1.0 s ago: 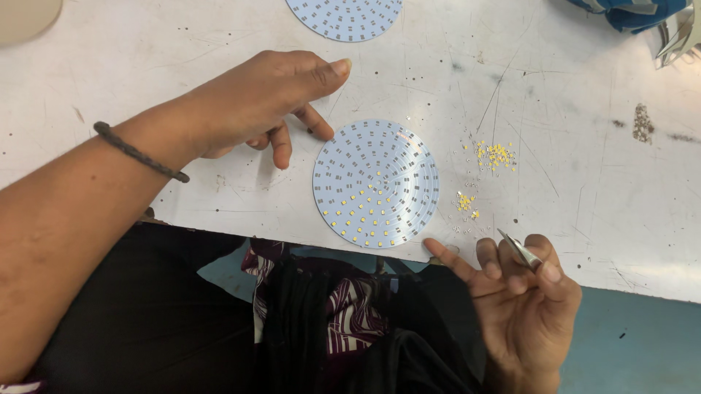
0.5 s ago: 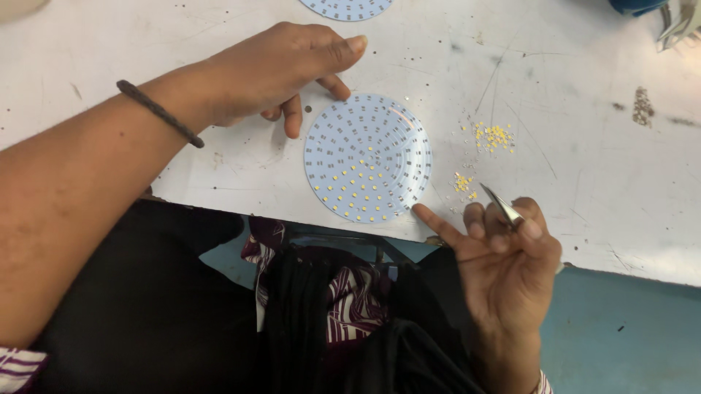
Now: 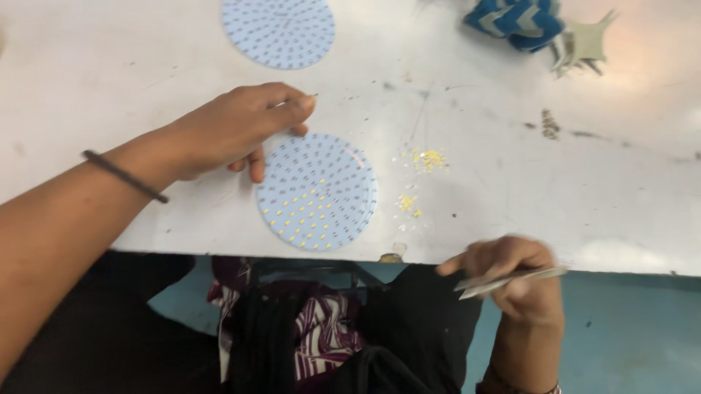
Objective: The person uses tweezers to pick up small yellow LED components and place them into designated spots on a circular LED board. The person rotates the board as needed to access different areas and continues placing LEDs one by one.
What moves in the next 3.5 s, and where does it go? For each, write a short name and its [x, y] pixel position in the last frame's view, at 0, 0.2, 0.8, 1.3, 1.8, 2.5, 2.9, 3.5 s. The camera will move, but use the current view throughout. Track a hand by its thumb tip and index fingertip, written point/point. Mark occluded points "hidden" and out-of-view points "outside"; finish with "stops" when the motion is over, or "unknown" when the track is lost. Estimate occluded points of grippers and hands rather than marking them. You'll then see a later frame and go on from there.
round LED board with yellow LEDs: [318, 193] [317, 194] [323, 197] [328, 207] [325, 214] [318, 222] stops
metal tweezers: [513, 281] [472, 283] [493, 139] [492, 263] [444, 266] [406, 262] [400, 259] [443, 251]
small pile of yellow LEDs: [409, 205] [409, 205] [439, 162] [414, 214] stops
left hand: [313, 106]/[309, 105] [321, 108]/[313, 111] [316, 121]/[302, 127] [327, 150]/[316, 142] [323, 158]/[315, 150] [322, 162]/[324, 148] [326, 163]/[326, 148] [320, 160]/[322, 151]
right hand: [507, 283]/[494, 274] [463, 294]/[459, 286] [478, 137]/[482, 141] [472, 254]/[474, 252] [425, 252]/[438, 251] [378, 260]/[386, 251] [375, 260]/[382, 247] [422, 235]/[430, 232]

